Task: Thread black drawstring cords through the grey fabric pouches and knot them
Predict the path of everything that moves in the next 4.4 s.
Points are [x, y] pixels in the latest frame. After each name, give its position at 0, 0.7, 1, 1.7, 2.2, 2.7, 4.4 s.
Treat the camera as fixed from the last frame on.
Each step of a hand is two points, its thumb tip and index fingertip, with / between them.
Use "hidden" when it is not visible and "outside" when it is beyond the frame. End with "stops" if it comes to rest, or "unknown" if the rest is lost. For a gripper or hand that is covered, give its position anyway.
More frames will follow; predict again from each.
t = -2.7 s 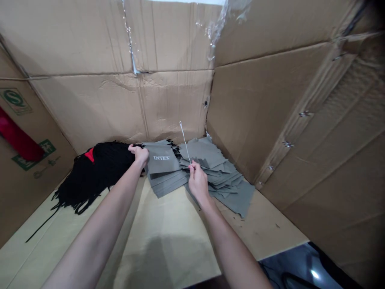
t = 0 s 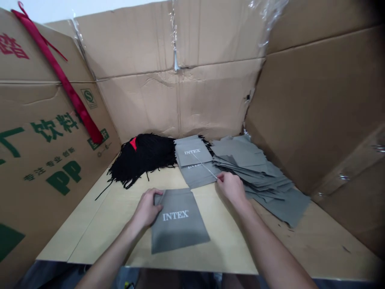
black drawstring cord: hidden hidden hidden [144, 177] [187, 191] [194, 185] [182, 219]
right hand: [220, 180]/[218, 181] [215, 174]/[219, 172] [209, 172]/[211, 170] [198, 183]/[196, 173] [195, 184]/[191, 184] [208, 172]/[205, 170] [200, 181]/[198, 186]

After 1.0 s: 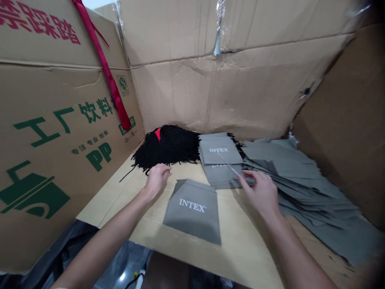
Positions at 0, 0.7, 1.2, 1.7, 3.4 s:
long metal threading needle: [232, 169] [231, 169] [239, 177] [236, 172] [236, 174]
black drawstring cord: hidden [167, 168] [213, 192] [222, 187] [204, 219]
left hand: [166, 169]/[171, 167] [166, 169]/[168, 172] [209, 202]/[210, 200] [156, 162]/[154, 158] outside
right hand: [240, 176]/[242, 174] [226, 186]/[223, 174] [223, 186]/[217, 185] [242, 176]/[237, 173] [228, 184]/[224, 188]

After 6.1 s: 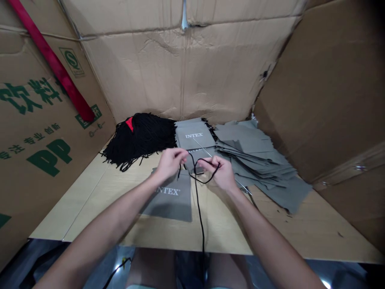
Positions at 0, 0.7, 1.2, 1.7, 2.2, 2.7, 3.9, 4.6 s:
long metal threading needle: [212, 158] [219, 164] [217, 164] [218, 165] [218, 165] [205, 153] [190, 162] [192, 161]
black drawstring cord: [196, 180] [205, 170] [200, 152] [147, 176] [145, 178] [145, 178] [137, 177] [137, 177]
left hand: [186, 152]/[187, 157] [200, 182]/[197, 174] [170, 144]/[171, 146] [180, 172]/[180, 166] [181, 178]/[183, 172] [179, 171]/[181, 171] [164, 157]/[163, 155] [165, 157]/[165, 157]
right hand: [202, 162]/[217, 168] [205, 163]/[206, 164] [219, 155]/[226, 165] [189, 172]/[189, 175] [187, 174]/[189, 173] [209, 160]/[209, 153] [201, 167]/[197, 166] [203, 165]/[199, 165]

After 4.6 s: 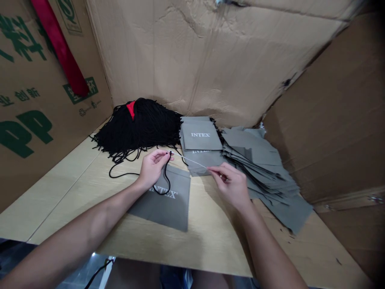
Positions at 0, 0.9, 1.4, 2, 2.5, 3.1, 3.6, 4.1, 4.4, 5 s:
grey INTEX fabric pouch: [164, 197] [164, 197] [164, 197] [163, 201] [164, 204] [166, 213] [170, 220] [166, 210] stops
long metal threading needle: [200, 165] [238, 199] [246, 200] [256, 207] [257, 207] [249, 204] [245, 202] stops
black drawstring cord: [134, 173] [141, 177] [143, 179] [143, 181] [144, 184] [144, 192] [143, 193] [144, 190] [145, 189] [146, 189]
left hand: [170, 154]/[168, 154] [187, 182]/[189, 182] [193, 187]/[191, 182] [182, 181]/[186, 173] [181, 183]/[184, 177] [181, 184]/[183, 177] [180, 185]/[179, 176] [180, 178]/[185, 178] [185, 181]/[185, 175] [186, 182]/[186, 178]
right hand: [212, 171]/[207, 170] [193, 183]/[186, 177] [201, 178]/[194, 175] [198, 182]/[195, 184] [197, 182]/[194, 183] [198, 181]/[195, 183] [196, 182]/[193, 182] [195, 183]/[191, 183] stops

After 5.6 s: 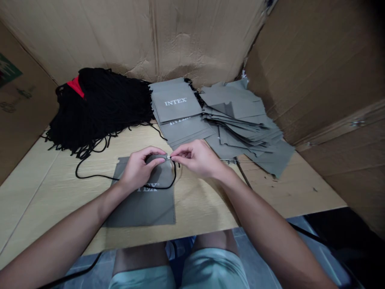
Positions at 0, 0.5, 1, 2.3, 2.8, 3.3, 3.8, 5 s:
long metal threading needle: [225, 160] [224, 160] [223, 159] [173, 159] [215, 153] [173, 157] [173, 156] hidden
black drawstring cord: [116, 179] [116, 179] [117, 180] [137, 186] [142, 183] [147, 181] [153, 174] [153, 183]
right hand: [173, 158]/[170, 159] [172, 159]/[170, 160] [172, 161]/[170, 163] [176, 159]/[177, 162] [177, 157]/[177, 159] [172, 158]/[172, 160] [177, 154]/[175, 158] [174, 158]/[172, 161]

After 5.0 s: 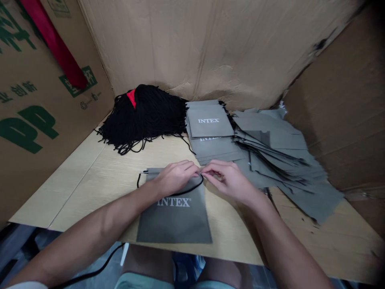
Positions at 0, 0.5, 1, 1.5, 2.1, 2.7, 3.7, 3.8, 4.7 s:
grey INTEX fabric pouch: [174, 206] [189, 188] [196, 181] [193, 178] [203, 183] [211, 202] [206, 177] [205, 175] [203, 176]
black drawstring cord: [180, 193] [197, 179] [204, 177] [202, 175] [210, 182] [230, 199] [223, 185] stops
left hand: [198, 175]/[197, 175] [180, 153]/[178, 149] [170, 139]/[166, 143] [174, 146]/[170, 145] [180, 156]/[165, 155] [140, 142]/[143, 132] [175, 145]/[177, 144] stops
right hand: [205, 174]/[202, 176] [218, 163]/[214, 163] [225, 160]/[221, 161] [224, 158]/[220, 158] [231, 158]/[227, 158] [230, 166]/[227, 169] [237, 156]/[236, 156] [237, 155]/[237, 154] [232, 156]/[233, 157]

